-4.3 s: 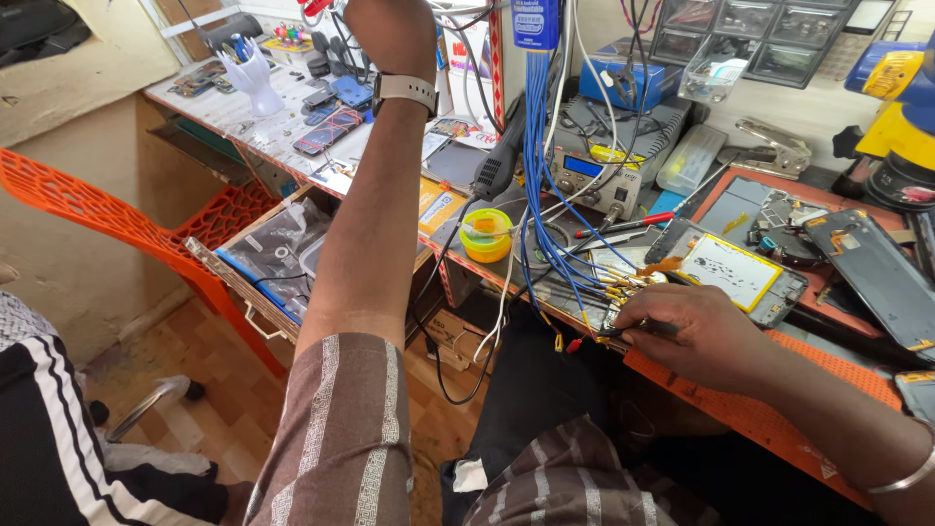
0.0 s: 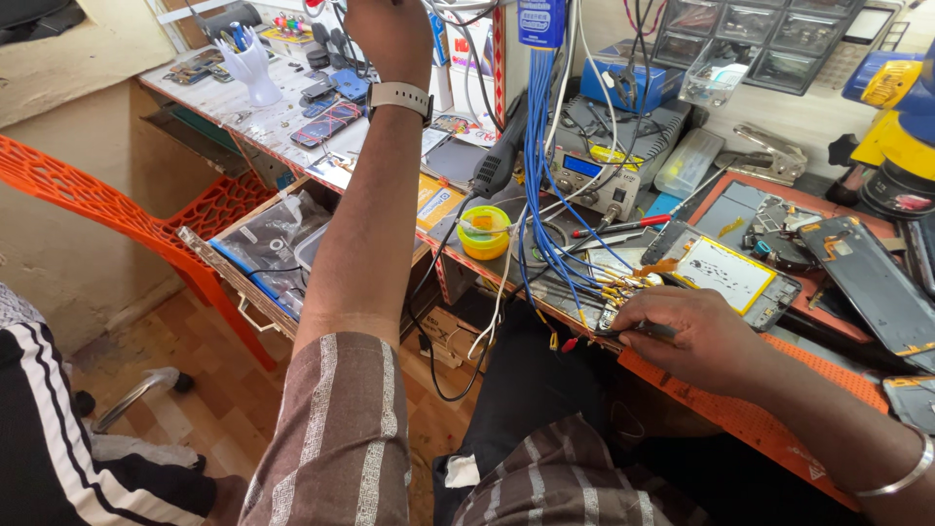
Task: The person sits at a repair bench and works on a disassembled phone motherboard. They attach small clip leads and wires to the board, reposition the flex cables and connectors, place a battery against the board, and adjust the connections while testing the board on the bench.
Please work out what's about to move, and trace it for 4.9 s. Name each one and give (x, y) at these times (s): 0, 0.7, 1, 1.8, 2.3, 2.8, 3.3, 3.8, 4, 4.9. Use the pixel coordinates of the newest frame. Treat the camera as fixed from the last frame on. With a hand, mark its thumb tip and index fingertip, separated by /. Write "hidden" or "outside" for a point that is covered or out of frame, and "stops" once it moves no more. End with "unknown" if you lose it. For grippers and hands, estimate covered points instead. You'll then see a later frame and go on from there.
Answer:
bundle of blue power leads with yellow connector tips: (562, 234) (562, 234) (562, 234) (556, 255) (566, 256) (546, 233) (547, 234) (571, 247) stops
right hand: (628, 343)/(619, 326) (627, 343)/(620, 327) (626, 338)/(620, 322) (650, 295)/(642, 280) (658, 298)/(643, 280) (639, 320)/(621, 303) (634, 317)/(620, 304) (678, 254)/(672, 254) (684, 256)/(675, 251) (687, 256)/(677, 249)

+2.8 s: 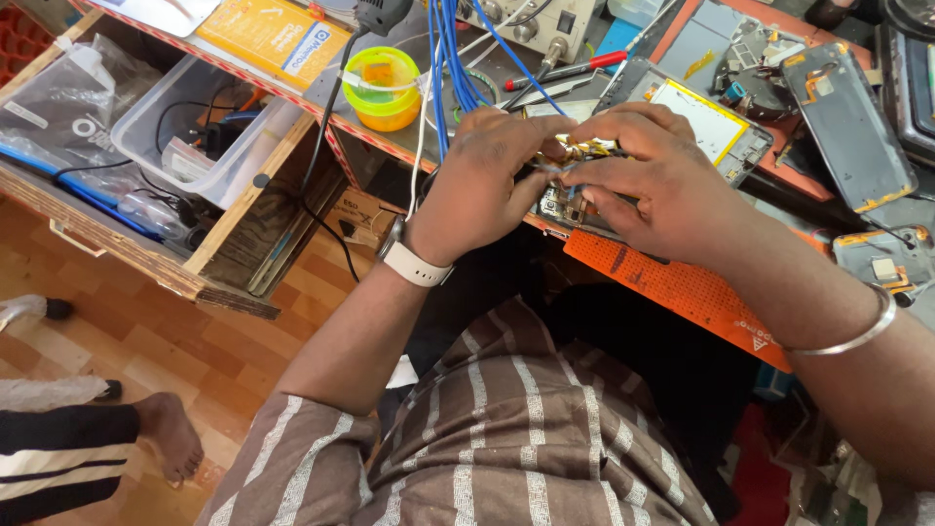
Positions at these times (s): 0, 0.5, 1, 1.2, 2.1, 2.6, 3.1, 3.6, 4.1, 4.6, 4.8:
bundle of blue power leads with yellow connector tips: (470, 88) (472, 89) (506, 106) (508, 104) (506, 109) (507, 112) (485, 88) (479, 93) (480, 93) (511, 136) (503, 134)
blue lead with red and black alligator clips: (460, 205) (460, 205) (460, 205) (460, 205) (460, 205) (460, 205) (460, 205) (460, 205) (460, 205) (450, 181) (451, 187)
left hand: (550, 177)/(569, 124) (557, 170)/(565, 132) (556, 241)/(571, 186) (554, 240)/(571, 182) (557, 238)/(565, 186) (566, 215)/(558, 176) (615, 137)/(606, 124) (611, 144)/(611, 119) (614, 138)/(608, 105) (457, 164)/(443, 148) (439, 166)/(428, 160)
right hand: (590, 199)/(570, 180) (585, 195)/(569, 181) (648, 109)/(639, 108) (652, 110)/(640, 103) (657, 110)/(644, 101) (654, 113)/(642, 103) (630, 147)/(622, 135) (626, 151)/(616, 136) (616, 152)/(633, 123) (657, 109)/(671, 98) (653, 109)/(665, 100)

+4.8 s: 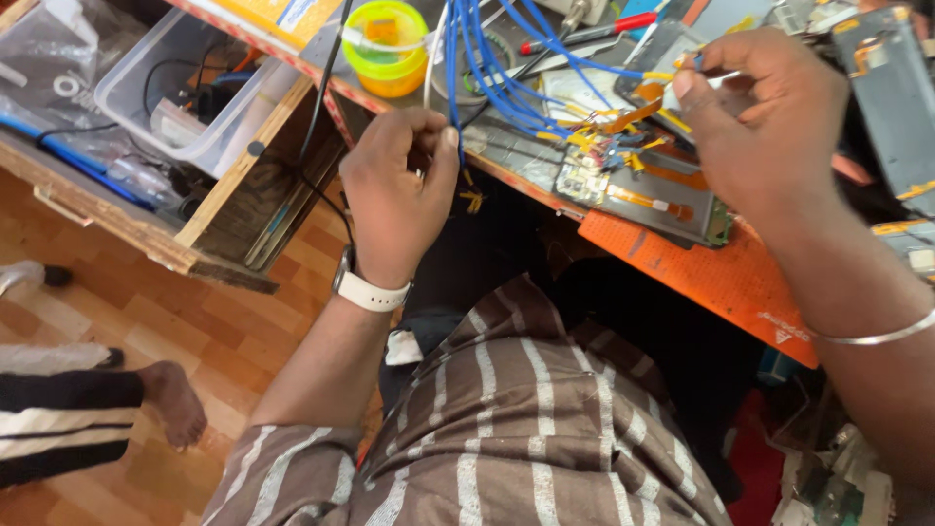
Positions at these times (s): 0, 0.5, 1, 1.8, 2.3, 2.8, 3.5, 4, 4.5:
blue lead with red and black alligator clips: (460, 161) (462, 177) (457, 161) (525, 164) (524, 159) (573, 163) (570, 170) (572, 168) (572, 162)
left hand: (447, 136)/(436, 130) (470, 236)/(412, 219) (475, 182)/(439, 186) (520, 171)/(542, 171) (528, 172)/(508, 164) (573, 172)/(568, 151) (562, 176)/(556, 160) (569, 183)/(563, 175) (570, 180)/(562, 176)
right hand: (686, 78)/(700, 67) (685, 96)/(698, 86) (687, 107)/(704, 96) (569, 234)/(557, 142) (594, 175)/(585, 152) (605, 182)/(595, 147) (598, 194)/(592, 163) (594, 190)/(594, 151) (593, 183)/(599, 161)

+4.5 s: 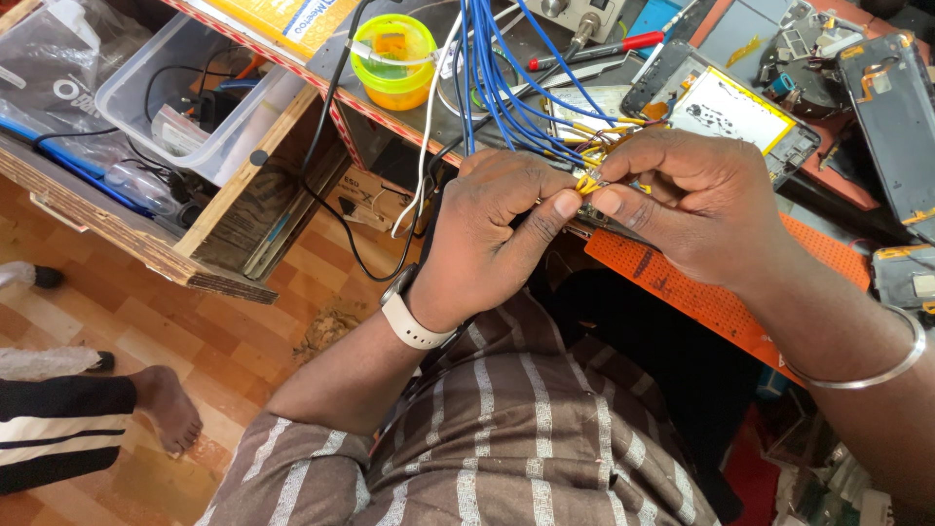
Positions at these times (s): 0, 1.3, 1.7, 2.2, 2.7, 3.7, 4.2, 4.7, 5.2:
blue lead with red and black alligator clips: (583, 184) (472, 144) (472, 144) (472, 144) (486, 226) (513, 223) (514, 229) (539, 220) (495, 226)
left hand: (580, 202)/(572, 197) (575, 195)/(567, 195) (580, 200)/(576, 190) (487, 214)/(447, 202) (502, 237)/(509, 224) (516, 210)/(517, 183) (535, 216)/(476, 138) (507, 226)/(484, 127) (478, 184)/(463, 199)
right hand: (602, 203)/(607, 181) (594, 202)/(604, 185) (596, 201)/(599, 180) (641, 150)/(636, 138) (623, 180)/(620, 171) (588, 222)/(598, 205) (563, 263)/(553, 212) (595, 201)/(592, 192) (604, 247)/(587, 238)

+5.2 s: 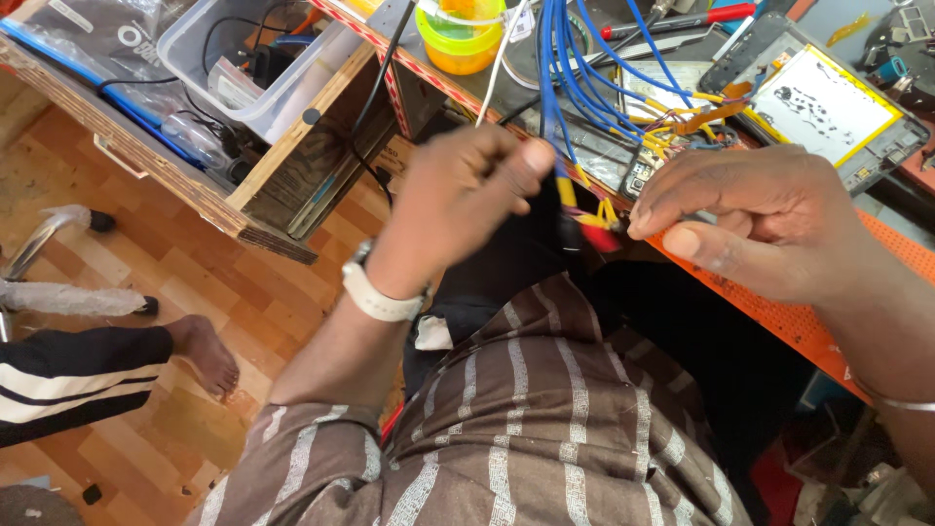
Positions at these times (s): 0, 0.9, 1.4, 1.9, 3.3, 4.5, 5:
bundle of blue power leads with yellow connector tips: (596, 105) (596, 97) (571, 41) outside (641, 14) (613, 1) (607, 4)
left hand: (540, 156)/(520, 172) (510, 146)/(498, 119) (595, 122)/(599, 107) (685, 62)/(643, 98) (703, 146)/(651, 150) (712, 126)/(720, 99) (690, 110)/(707, 89)
right hand: (677, 232)/(657, 222) (737, 104)/(753, 96) (704, 117)/(713, 111) (705, 133)/(720, 93) (726, 123)/(752, 123) (706, 138)/(728, 122) (702, 136)/(705, 129)

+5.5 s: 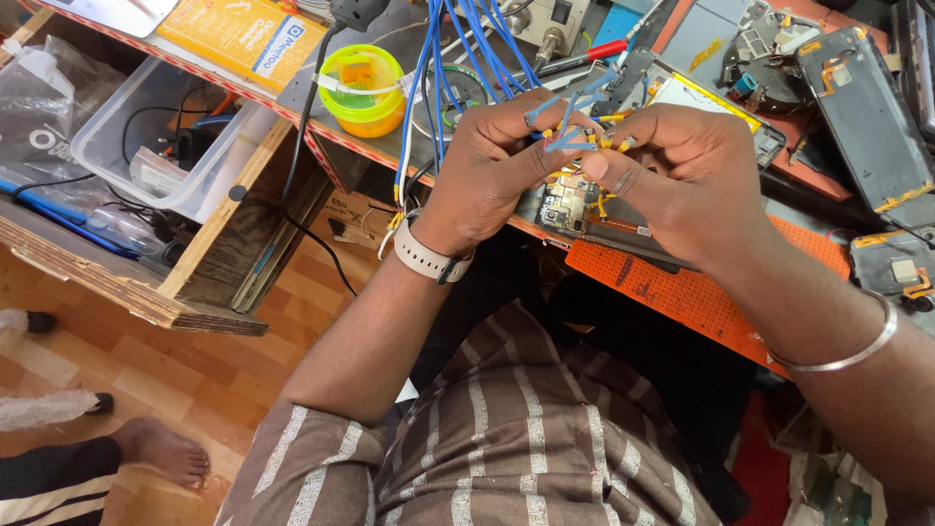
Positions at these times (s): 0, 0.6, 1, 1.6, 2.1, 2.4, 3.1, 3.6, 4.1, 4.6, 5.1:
left hand: (577, 150)/(584, 136) (576, 148)/(587, 131) (569, 139)/(579, 122) (573, 144)/(581, 127) (569, 130)/(575, 121) (573, 133)/(580, 121) (573, 141)/(572, 122) (575, 150)/(570, 128) (576, 149)/(575, 127) (592, 170)/(593, 147) (606, 180)/(600, 166)
right hand: (592, 164)/(596, 154) (585, 172)/(593, 161) (593, 161)/(586, 148) (599, 155)/(606, 151) (595, 157)/(593, 128) (595, 162)/(599, 151) (608, 157)/(611, 115) (609, 158)/(627, 121) (605, 152)/(629, 111) (631, 161)/(613, 131) (626, 152)/(618, 136)

